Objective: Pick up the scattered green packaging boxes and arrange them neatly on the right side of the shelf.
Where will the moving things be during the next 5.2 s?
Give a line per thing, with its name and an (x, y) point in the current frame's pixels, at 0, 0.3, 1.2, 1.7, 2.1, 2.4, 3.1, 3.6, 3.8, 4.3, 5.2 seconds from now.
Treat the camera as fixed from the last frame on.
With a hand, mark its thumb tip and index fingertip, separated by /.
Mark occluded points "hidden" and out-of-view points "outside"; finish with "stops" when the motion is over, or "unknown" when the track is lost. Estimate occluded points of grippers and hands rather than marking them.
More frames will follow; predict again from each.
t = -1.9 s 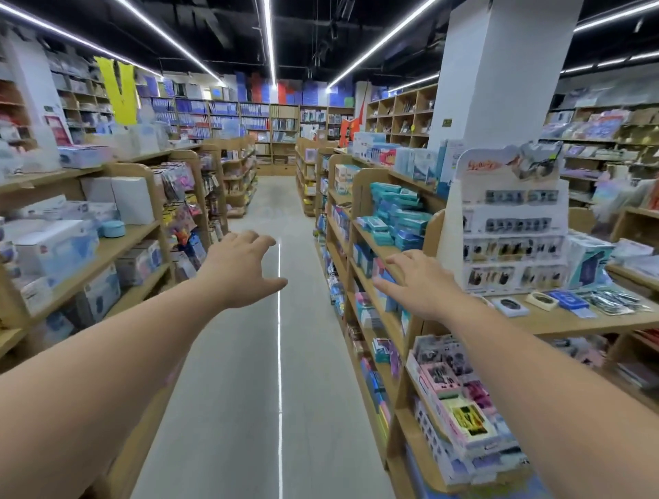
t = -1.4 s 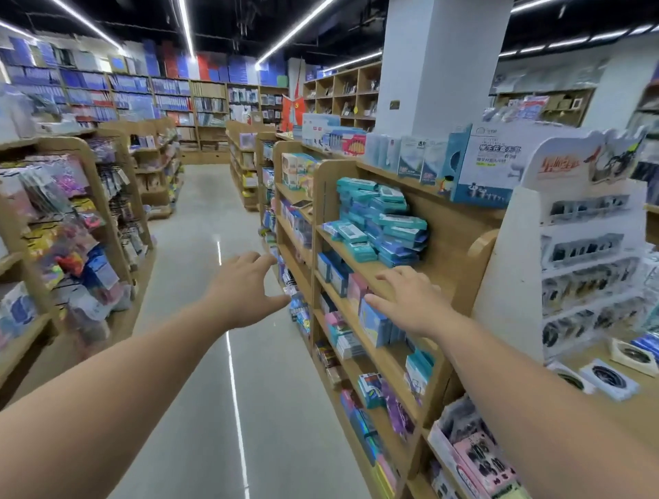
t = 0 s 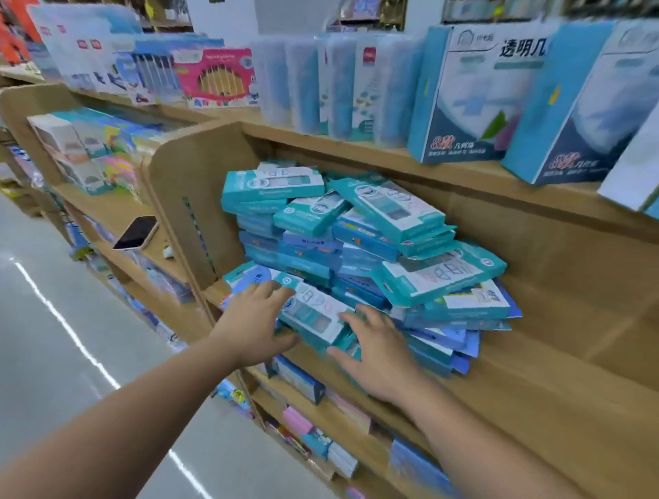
teal and white packaging box: (314, 314) (319, 318) (354, 351) (470, 428) outside outside outside outside outside stops
left hand: (302, 334)/(294, 289) (291, 334)/(311, 285) (316, 383)/(341, 320) (453, 412)/(479, 383) (642, 446)/(656, 428) outside outside outside outside (490, 388)/(484, 366) (322, 354)/(323, 336)
right hand: (330, 345)/(341, 311) (322, 343)/(342, 308) (351, 374)/(382, 331) (521, 416)/(547, 391) outside outside outside outside outside (500, 389)/(508, 376) (345, 355)/(363, 335)

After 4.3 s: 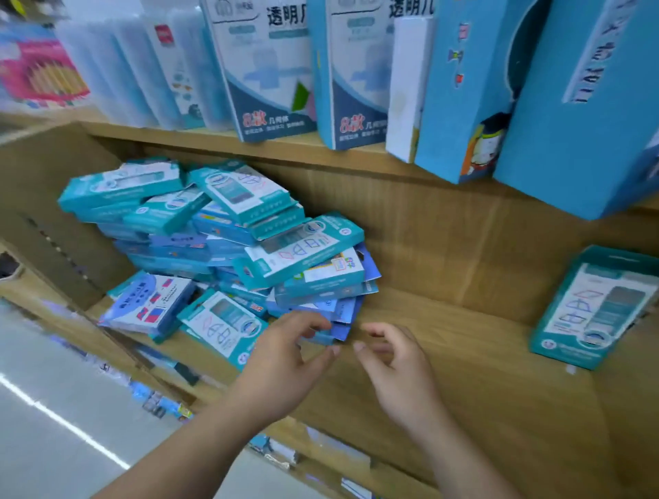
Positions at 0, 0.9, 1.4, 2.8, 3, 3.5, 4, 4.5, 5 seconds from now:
teal and white packaging box: (224, 326) (235, 336) (230, 352) (492, 366) (528, 357) (563, 322) (579, 320) (587, 324) (587, 324)
left hand: (337, 349)/(331, 330) (193, 353)/(199, 335) (193, 354)/(179, 320) (475, 370)/(478, 312) (514, 356)/(521, 302) (539, 320)/(546, 268) (552, 317)/(558, 269) (430, 348)/(447, 332) (246, 341)/(248, 329)
right hand: (352, 347)/(356, 334) (221, 348)/(242, 325) (220, 349)/(236, 336) (517, 398)/(538, 367) (556, 394)/(579, 362) (554, 370)/(601, 345) (559, 366)/(602, 335) (466, 358)/(465, 340) (289, 351)/(292, 341)

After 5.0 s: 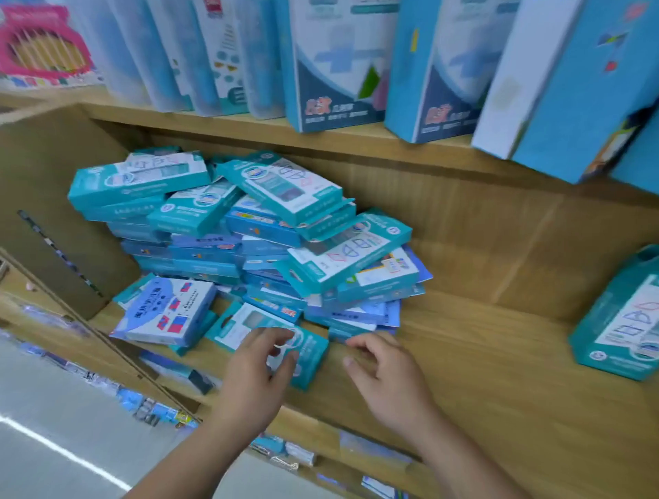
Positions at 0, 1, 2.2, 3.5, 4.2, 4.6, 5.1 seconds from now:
teal and white packaging box: (268, 341) (235, 375) (582, 390) outside outside stops
left hand: (294, 350)/(295, 337) (227, 375)/(216, 348) (543, 388)/(555, 340) (609, 327)/(616, 302) (484, 322)/(488, 302) (313, 264)/(308, 260) (264, 213)/(271, 196)
right hand: (346, 361)/(344, 349) (255, 374)/(259, 360) (617, 384)/(615, 369) (643, 380)/outside (514, 350)/(522, 326) (402, 273)/(405, 250) (276, 228)/(315, 180)

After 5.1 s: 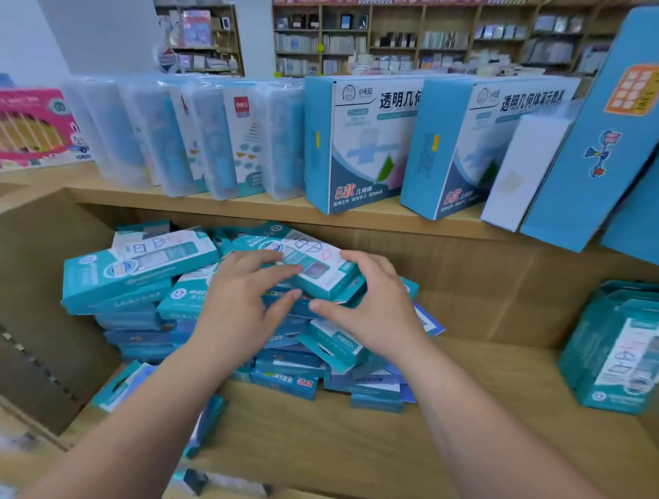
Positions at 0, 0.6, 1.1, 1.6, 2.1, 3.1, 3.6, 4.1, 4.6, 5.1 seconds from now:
pair of teal and white packaging boxes: (307, 265) (364, 284) (489, 348) (572, 383) (617, 419) (637, 385) (643, 383) (656, 384) outside outside
left hand: (296, 291)/(294, 271) (323, 302)/(323, 251) (462, 388)/(489, 310) (607, 439)/(576, 373) (655, 452)/(621, 402) (637, 379)/(613, 345) (629, 359)/(617, 352) outside/(625, 348) (596, 381)/(591, 361) (376, 340)/(360, 324)
right hand: (310, 305)/(337, 252) (384, 328)/(400, 268) (539, 401)/(528, 318) outside outside outside outside outside outside (436, 342)/(424, 317)

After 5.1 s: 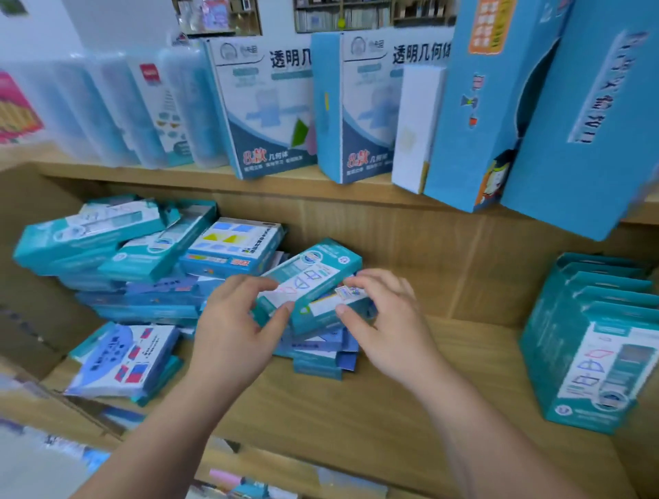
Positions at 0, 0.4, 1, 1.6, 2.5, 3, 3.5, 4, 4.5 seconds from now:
teal and white packaging box: (307, 279) (283, 292) (281, 295) (374, 305) (593, 391) (598, 382) (599, 379) (608, 356) (608, 356)
left hand: (287, 302)/(275, 287) (251, 324)/(244, 298) (235, 331)/(243, 297) (340, 322)/(332, 271) (573, 356)/(590, 339) (578, 368)/(563, 351) (577, 364)/(564, 347) (440, 349)/(441, 334) (170, 293)/(158, 278)
right hand: (341, 305)/(344, 283) (289, 309)/(275, 258) (283, 323)/(282, 266) (351, 348)/(387, 290) (578, 442)/(621, 399) (591, 437)/(639, 391) (591, 437)/(632, 388) (507, 370)/(510, 334) (235, 307)/(241, 292)

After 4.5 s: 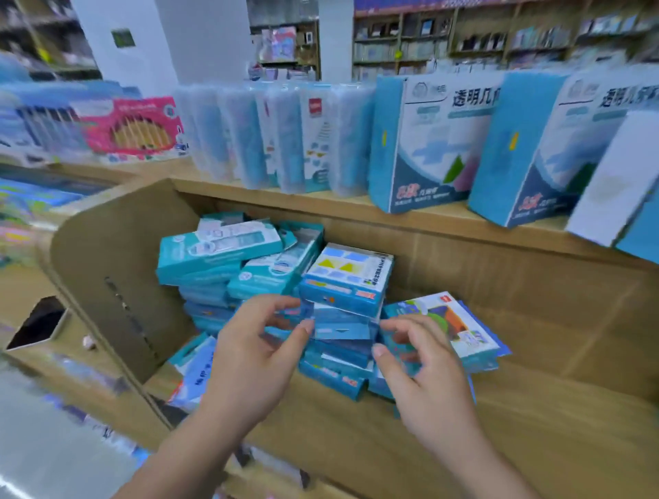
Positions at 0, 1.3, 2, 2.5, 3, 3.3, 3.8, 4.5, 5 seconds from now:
teal and white packaging box: (219, 248) (202, 260) (288, 333) outside outside outside outside outside outside
teal and white packaging box: (278, 263) (276, 292) (377, 355) outside outside outside outside outside outside
left hand: (309, 323)/(301, 307) (186, 296)/(171, 228) (272, 424)/(260, 307) outside outside outside outside outside outside
right hand: (378, 347)/(378, 330) (268, 311)/(276, 279) (373, 408)/(367, 371) outside outside outside outside outside outside

